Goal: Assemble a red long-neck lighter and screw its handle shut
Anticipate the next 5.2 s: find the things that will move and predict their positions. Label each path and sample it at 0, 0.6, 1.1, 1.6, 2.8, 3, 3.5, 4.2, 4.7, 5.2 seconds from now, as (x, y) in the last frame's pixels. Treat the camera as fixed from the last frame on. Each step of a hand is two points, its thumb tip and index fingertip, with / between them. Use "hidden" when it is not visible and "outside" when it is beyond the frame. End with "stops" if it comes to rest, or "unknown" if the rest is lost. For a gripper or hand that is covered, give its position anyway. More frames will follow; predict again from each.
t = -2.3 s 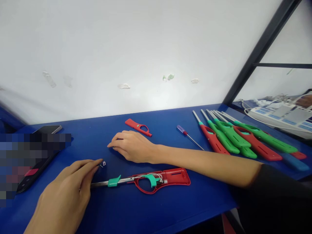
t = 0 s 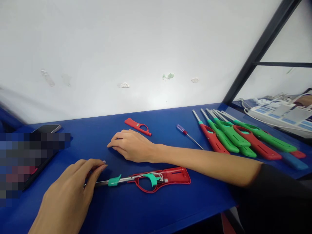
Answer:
clear lighter fuel tank: hidden hidden hidden hidden hidden hidden (119, 137) (153, 144) (162, 149) (162, 146)
small white plastic valve lever: (104, 162) (104, 164) (104, 162) hidden hidden hidden hidden hidden hidden (147, 148)
tiny metal screw: hidden hidden (103, 167) (107, 173) (107, 173) (107, 173) (107, 173) hidden hidden hidden
left hand: (100, 167)/(103, 168) (99, 169)/(105, 162) (87, 169)/(101, 159) (91, 170)/(103, 165) (92, 168)/(95, 170) (91, 165)/(91, 167) (90, 166)/(93, 155) (122, 159)/(123, 155) (153, 141)/(150, 147) (151, 145)/(148, 150)
right hand: (114, 147)/(108, 148) (114, 147)/(108, 147) (114, 147)/(107, 148) (114, 147)/(108, 148) (114, 147)/(108, 148) (114, 148)/(108, 148) (111, 146)/(106, 144) (142, 149)/(135, 144) (151, 154)/(150, 150) (151, 152)/(151, 149)

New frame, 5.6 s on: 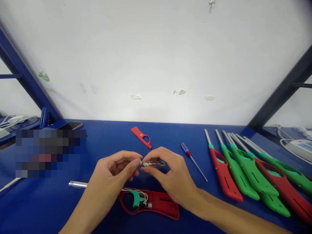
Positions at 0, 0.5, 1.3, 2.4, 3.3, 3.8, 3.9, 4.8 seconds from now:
left hand: (144, 159)/(141, 161) (143, 160)/(142, 159) (143, 161)/(140, 173) (145, 162)/(134, 177) (147, 165)/(136, 176) stops
right hand: (142, 167)/(143, 164) (142, 166)/(144, 163) (144, 167)/(145, 165) (143, 170)/(144, 169) (141, 171)/(142, 170) (143, 170)/(143, 171) (142, 170)/(143, 169) (142, 170)/(142, 167)

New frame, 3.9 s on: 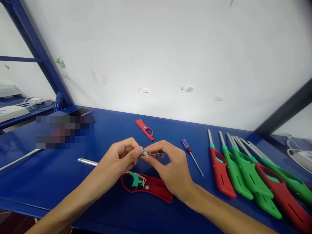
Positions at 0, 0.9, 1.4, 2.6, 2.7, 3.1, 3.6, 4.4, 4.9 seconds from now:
clear lighter fuel tank: (154, 154) (154, 153) (154, 154) (153, 156) (153, 156) (153, 157) (153, 157) (152, 155) (165, 173)
small white plastic valve lever: (143, 153) (144, 152) (144, 152) (145, 155) (145, 156) (145, 157) (145, 158) (144, 155) (152, 170)
left hand: (147, 152)/(137, 160) (148, 150)/(138, 159) (146, 146)/(138, 159) (148, 153)/(140, 162) (149, 154)/(141, 162) (148, 153)/(136, 162) (147, 156)/(135, 164) (145, 150)/(133, 163) (141, 169)/(144, 178)
right hand: (143, 155)/(144, 154) (143, 156)/(143, 152) (143, 156)/(143, 153) (142, 159)/(145, 159) (142, 159)/(144, 159) (142, 160)/(144, 161) (141, 161)/(144, 161) (142, 159)/(144, 156) (154, 176)/(151, 169)

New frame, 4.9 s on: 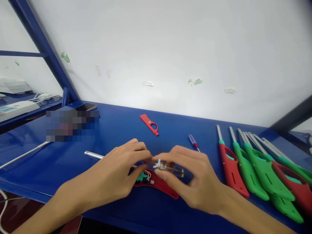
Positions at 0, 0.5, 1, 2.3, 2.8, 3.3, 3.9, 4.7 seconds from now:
clear lighter fuel tank: (171, 168) (170, 195) stops
small white plastic valve lever: (157, 165) (153, 193) stops
left hand: (146, 163)/(149, 173) (145, 180)/(153, 182) (147, 181)/(153, 187) (148, 183)/(148, 181) (150, 181)/(148, 180) (150, 180)/(154, 177) (151, 181)/(155, 182) (151, 180)/(151, 181)
right hand: (159, 171)/(156, 164) (157, 201)/(156, 197) (156, 201)/(155, 199) (156, 202)/(157, 201) (156, 202)/(158, 201) (156, 202)/(159, 201) (155, 202)/(159, 201) (156, 203)/(160, 203)

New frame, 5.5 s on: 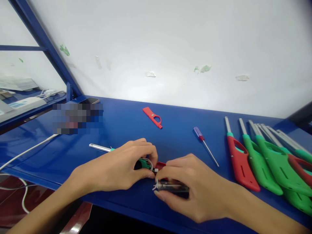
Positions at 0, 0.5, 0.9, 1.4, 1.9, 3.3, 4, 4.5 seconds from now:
clear lighter fuel tank: (173, 188) (173, 188) (181, 152) (180, 162) (179, 172) (183, 159) (184, 156) (184, 156)
small white plastic valve lever: (156, 187) (156, 186) (174, 147) (172, 160) (171, 168) (176, 155) (177, 151) (177, 151)
left hand: (152, 172)/(153, 171) (156, 173)/(158, 175) (156, 177)/(161, 168) (139, 169)/(145, 165) (142, 167)/(144, 166) (146, 157)/(151, 166) (148, 156)/(156, 162) (148, 156)/(156, 165)
right hand: (159, 193)/(162, 191) (159, 194)/(160, 192) (170, 152)/(172, 157) (156, 171)/(160, 169) (158, 172)/(157, 172) (160, 158)/(161, 163) (161, 153)/(162, 161) (160, 155)/(162, 162)

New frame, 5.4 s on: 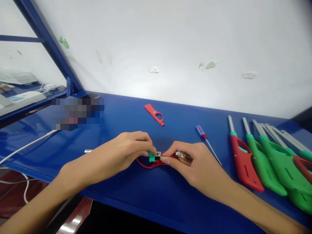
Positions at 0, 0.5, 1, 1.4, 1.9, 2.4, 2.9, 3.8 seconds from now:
clear lighter fuel tank: (185, 157) (184, 159) (184, 157) (183, 158) (181, 169) (182, 164) (183, 160) (176, 160)
small white plastic valve lever: (177, 153) (176, 155) (176, 154) (175, 154) (174, 165) (175, 161) (177, 157) (173, 159)
left hand: (144, 148)/(156, 160) (138, 145)/(153, 158) (140, 146)/(154, 157) (143, 146)/(153, 157) (139, 148)/(153, 160) (141, 158)/(154, 165) (148, 164)/(160, 167) (149, 162)/(158, 168)
right hand: (162, 158)/(164, 164) (161, 159)/(163, 164) (162, 157)/(163, 162) (161, 158)/(162, 163) (166, 161)/(162, 163) (169, 167)/(161, 160) (170, 156)/(165, 159) (175, 153)/(165, 157)

